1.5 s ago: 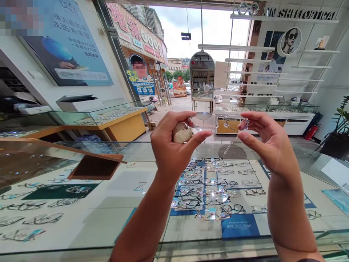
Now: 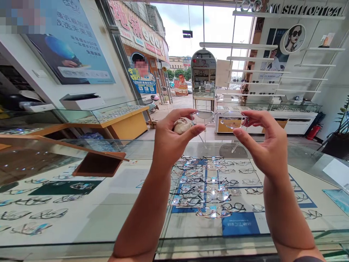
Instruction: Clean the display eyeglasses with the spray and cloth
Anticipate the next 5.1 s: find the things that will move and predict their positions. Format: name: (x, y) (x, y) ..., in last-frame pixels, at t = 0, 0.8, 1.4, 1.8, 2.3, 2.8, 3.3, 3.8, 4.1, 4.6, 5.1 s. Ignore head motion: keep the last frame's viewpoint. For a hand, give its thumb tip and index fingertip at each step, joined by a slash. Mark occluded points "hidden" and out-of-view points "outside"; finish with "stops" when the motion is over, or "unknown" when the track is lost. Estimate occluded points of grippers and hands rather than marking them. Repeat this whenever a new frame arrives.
beige cleaning cloth: (183, 126) (184, 128) (186, 129) (193, 131) (194, 133) (187, 126) (192, 127) (188, 129) stops
left hand: (208, 125)/(197, 113) (210, 124)/(198, 115) (211, 126)/(200, 120) (219, 129)/(200, 122) (220, 129)/(202, 119) (211, 123)/(200, 111) (213, 123)/(198, 106) (212, 123)/(188, 105) stops
right hand: (233, 127)/(237, 114) (235, 127)/(240, 113) (236, 127)/(240, 113) (235, 128)/(238, 118) (234, 129)/(237, 119) (231, 127)/(241, 110) (226, 131)/(236, 108) (227, 128)/(238, 106) stops

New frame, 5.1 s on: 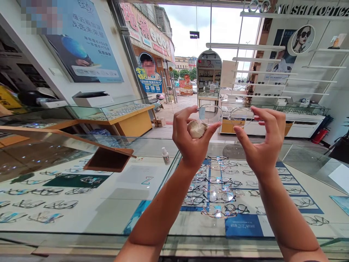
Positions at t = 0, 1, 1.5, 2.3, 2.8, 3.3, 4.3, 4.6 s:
thin round metal-frame eyeglasses: (226, 114) (228, 119) (228, 120) (229, 122) (229, 121) (234, 124) (211, 149) (211, 160)
beige cleaning cloth: (197, 130) (196, 132) (199, 130) (200, 132) (196, 130) (214, 143) (185, 153) (182, 179)
left hand: (220, 124)/(196, 107) (223, 128)/(196, 110) (226, 128)/(200, 112) (226, 128)/(201, 113) (222, 125)/(199, 112) (226, 123)/(225, 136) (204, 151)/(191, 160) (196, 183)/(185, 192)
right hand: (237, 127)/(248, 107) (265, 121)/(257, 119) (260, 118)/(255, 120) (259, 118)/(257, 117) (260, 120)/(255, 117) (235, 131)/(235, 130) (218, 153)/(220, 156) (218, 170)/(218, 173)

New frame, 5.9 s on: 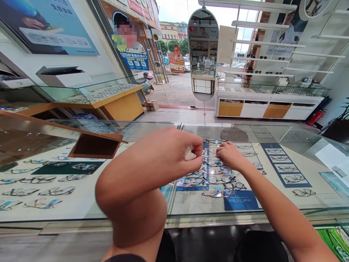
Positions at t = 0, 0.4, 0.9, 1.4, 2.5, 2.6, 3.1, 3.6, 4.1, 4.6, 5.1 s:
rose-gold eyeglasses with dark temple tips: hidden hidden (218, 151) (215, 143) (210, 136) (211, 136) (219, 140) (222, 144) (217, 144) (215, 139) (219, 139)
left hand: (197, 157)/(193, 162) (197, 158)/(194, 163) (199, 156)/(192, 163) (204, 150)/(194, 158) (208, 135)/(207, 137) (208, 137)/(208, 138) (211, 139)/(213, 138) (198, 127)/(197, 129) (219, 140)/(213, 142) (209, 134)/(203, 137) (190, 139)/(192, 137)
right hand: (221, 156)/(219, 161) (216, 154)/(218, 158) (215, 155)/(217, 154) (217, 144)/(214, 141) (215, 139)/(211, 139) (216, 136)/(212, 140) (221, 136)/(223, 139) (221, 139)/(224, 141) (219, 137)/(220, 139) (227, 131)/(227, 132) (231, 128)/(232, 129)

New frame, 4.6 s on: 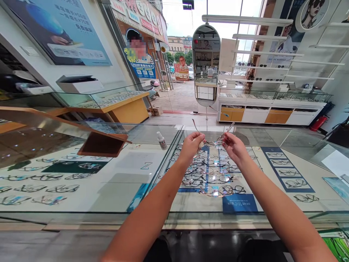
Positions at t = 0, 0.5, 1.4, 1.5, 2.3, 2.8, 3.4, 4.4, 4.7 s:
rose-gold eyeglasses with dark temple tips: (214, 140) (217, 140) (218, 139) (220, 138) (225, 138) (220, 143) (215, 146) (223, 140) (224, 140)
small white spray bottle: (162, 140) (162, 140) (162, 140) (160, 140) (206, 137) (197, 141) (201, 141) (159, 129) (155, 137)
left hand: (208, 135)/(202, 139) (190, 140)/(192, 139) (178, 138)/(171, 137) (176, 136)/(169, 132) (210, 134)/(207, 127) (191, 121)/(202, 142) (207, 135)/(204, 141) (166, 130)/(163, 126) (160, 140)/(156, 134)
right hand: (225, 132)/(226, 134) (228, 129)/(230, 131) (229, 130)/(231, 130) (230, 129)/(232, 129) (227, 135)/(229, 137) (218, 142)/(220, 144) (213, 147)/(214, 149) (226, 135)/(227, 138) (227, 134)/(229, 136)

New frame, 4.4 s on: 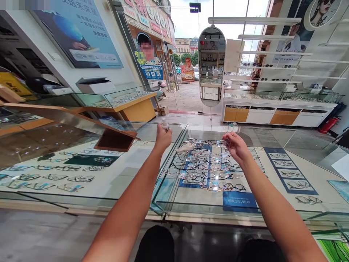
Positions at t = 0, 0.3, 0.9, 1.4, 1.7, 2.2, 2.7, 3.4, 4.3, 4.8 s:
rose-gold eyeglasses with dark temple tips: (224, 139) (225, 139) (226, 139) (225, 139) (226, 138) (225, 138) (219, 142) stops
beige cleaning cloth: (185, 148) (185, 148) (185, 148) (187, 148) (187, 143) (192, 141) (202, 147) (206, 151) (207, 149) (208, 149)
small white spray bottle: (165, 127) (161, 135) stops
left hand: (171, 129)/(169, 124) (166, 138)/(163, 132) (177, 134)/(172, 128) (189, 151)/(188, 146) (187, 142)/(187, 142) (195, 141)/(198, 137) (202, 139)/(206, 139) (210, 153)/(212, 146) (206, 156)/(212, 142) (209, 161)/(215, 141)
right hand: (227, 134)/(229, 137) (229, 133)/(231, 135) (229, 134)/(232, 136) (229, 134)/(232, 136) (230, 133)/(232, 136) (229, 134)/(232, 137) (224, 138)/(227, 141) (219, 142)/(220, 144) (220, 140)/(224, 142) (222, 138)/(225, 140)

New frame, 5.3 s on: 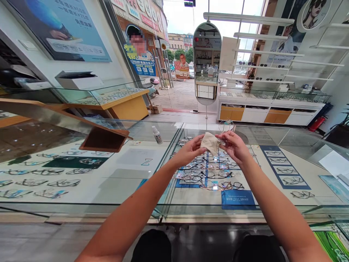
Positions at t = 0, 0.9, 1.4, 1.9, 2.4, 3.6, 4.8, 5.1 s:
rose-gold eyeglasses with dark temple tips: (217, 142) (215, 141) (215, 142) (213, 143) (212, 143) (213, 143) (214, 149) (213, 149)
beige cleaning cloth: (210, 144) (210, 145) (208, 145) (204, 146) (200, 153) (209, 149) (211, 157) (210, 157)
left hand: (208, 149)/(209, 135) (206, 143)/(207, 140) (203, 141)/(203, 142) (200, 141)/(199, 139) (195, 146)/(192, 141) (207, 142)/(199, 145) (212, 155)/(215, 154) (213, 153)/(216, 156)
right hand: (224, 134)/(226, 137) (221, 135)/(224, 137) (222, 135)/(225, 137) (217, 139)/(220, 141) (221, 140)/(222, 142) (216, 138)/(218, 141) (212, 143)/(214, 144) (212, 142)/(212, 145)

